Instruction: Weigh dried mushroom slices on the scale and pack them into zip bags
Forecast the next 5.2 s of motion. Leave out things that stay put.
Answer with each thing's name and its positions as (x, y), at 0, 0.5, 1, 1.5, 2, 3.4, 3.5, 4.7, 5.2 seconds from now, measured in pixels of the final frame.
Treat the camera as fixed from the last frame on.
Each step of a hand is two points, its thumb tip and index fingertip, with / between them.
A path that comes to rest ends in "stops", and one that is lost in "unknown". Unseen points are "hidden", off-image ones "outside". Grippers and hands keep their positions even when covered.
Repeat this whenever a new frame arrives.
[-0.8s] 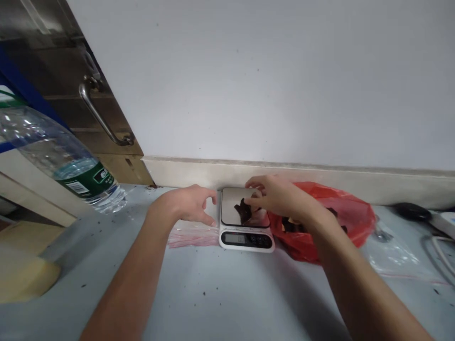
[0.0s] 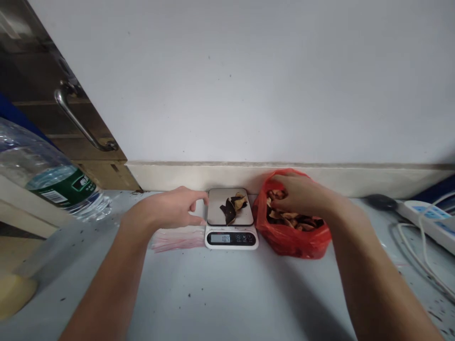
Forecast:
small bunch of dried mushroom slices: (233, 207) (233, 207) (233, 207) (233, 207) hidden (228, 197) (221, 193) hidden (219, 205)
clear zip bag with red seal: (181, 232) (181, 232) (192, 198) (199, 195) (219, 196) (211, 201) (211, 200) (209, 195) (218, 192)
left hand: (206, 221)/(203, 213) (183, 235)/(190, 218) (188, 197)/(189, 192) (200, 181)/(189, 174) (228, 227)/(228, 166) (221, 224)/(219, 187) (223, 223)/(222, 188) (207, 201)/(219, 172) (208, 175)/(205, 173)
right hand: (281, 203)/(271, 197) (281, 198)/(280, 203) (229, 198)/(216, 196) (209, 199)/(212, 204) (210, 189)/(223, 191) (225, 206)/(214, 197) (223, 204)/(212, 187) (222, 190)/(219, 188) (228, 180)/(240, 183)

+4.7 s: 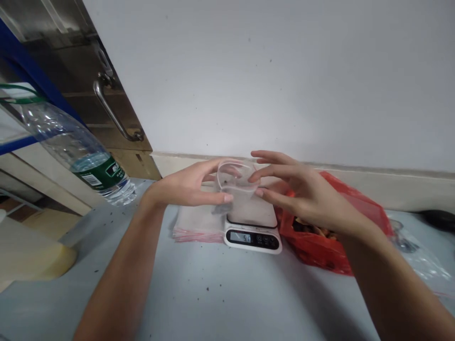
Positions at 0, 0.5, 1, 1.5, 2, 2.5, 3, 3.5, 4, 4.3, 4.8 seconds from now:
small bunch of dried mushroom slices: hidden (249, 202) (255, 208) (267, 210) (264, 209) (271, 210) (269, 211) (255, 212) (250, 206) (243, 202) (260, 200)
clear zip bag with red seal: (237, 190) (249, 188) (270, 198) (291, 199) (294, 196) (298, 202) (295, 205) (276, 203) (267, 194) (262, 191) (270, 183)
left hand: (234, 197)/(246, 167) (236, 170)/(232, 167) (258, 174)/(251, 183) (257, 178)/(249, 185) (252, 174)/(250, 181) (265, 183)/(260, 194) (266, 184)/(263, 194) (261, 181)/(257, 191) (248, 173)/(242, 182) (244, 170)/(236, 177) (252, 156)/(243, 167)
right hand: (254, 186)/(248, 185) (261, 176)/(273, 181) (265, 177)/(263, 184) (279, 180)/(271, 187) (293, 183)/(289, 187) (275, 183)/(272, 189) (276, 185)/(275, 189) (262, 187)/(269, 193) (263, 183)/(278, 191) (263, 180)/(278, 190) (245, 213)/(237, 186)

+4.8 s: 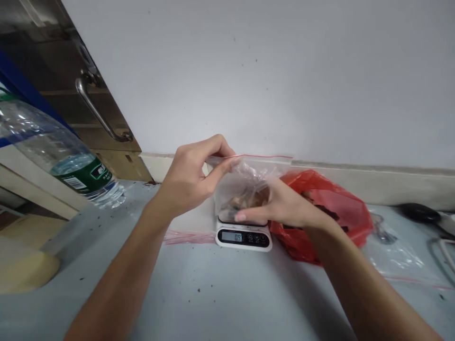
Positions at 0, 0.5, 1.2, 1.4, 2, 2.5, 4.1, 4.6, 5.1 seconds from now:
small bunch of dried mushroom slices: (247, 200) (260, 203) (442, 236) (426, 234) (387, 230) hidden hidden hidden hidden
clear zip bag with red seal: (249, 185) (284, 184) hidden hidden outside (423, 256) stops
handful of dried mushroom slices: hidden hidden hidden hidden hidden hidden (301, 198) (318, 194) (331, 187)
left hand: (238, 157)/(230, 168) (262, 173)/(255, 150) (347, 237)/(348, 223) (366, 240)/(367, 226) (355, 237)/(359, 224) (352, 234)/(350, 220) (251, 198)/(248, 193) (252, 200)/(249, 195) (252, 202)/(251, 196)
right hand: (233, 213)/(226, 187) (254, 192)/(252, 192) (448, 208)/(445, 208) unknown

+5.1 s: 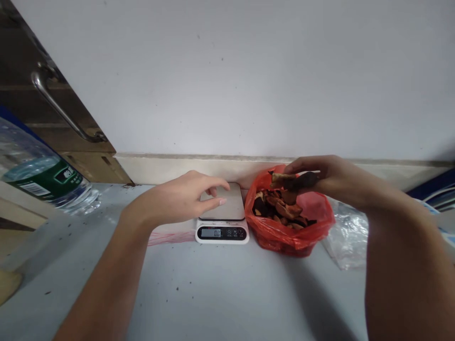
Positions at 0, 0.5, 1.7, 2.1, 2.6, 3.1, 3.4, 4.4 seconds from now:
handful of dried mushroom slices: (294, 180) (295, 181) (231, 186) (227, 183) (219, 180) (220, 179) (228, 190) (216, 199)
left hand: (224, 198)/(227, 193) (223, 199)/(226, 193) (215, 169)/(233, 171) (214, 166)/(229, 165) (207, 164)/(220, 162) (230, 177)/(233, 183) (236, 190)/(240, 196) (182, 188)/(180, 190)
right hand: (296, 188)/(284, 181) (291, 191)/(284, 183) (248, 187)/(223, 185) (253, 166)/(243, 168) (266, 162)/(259, 164) (265, 166)/(256, 168) (266, 166)/(258, 168) (229, 180)/(220, 180)

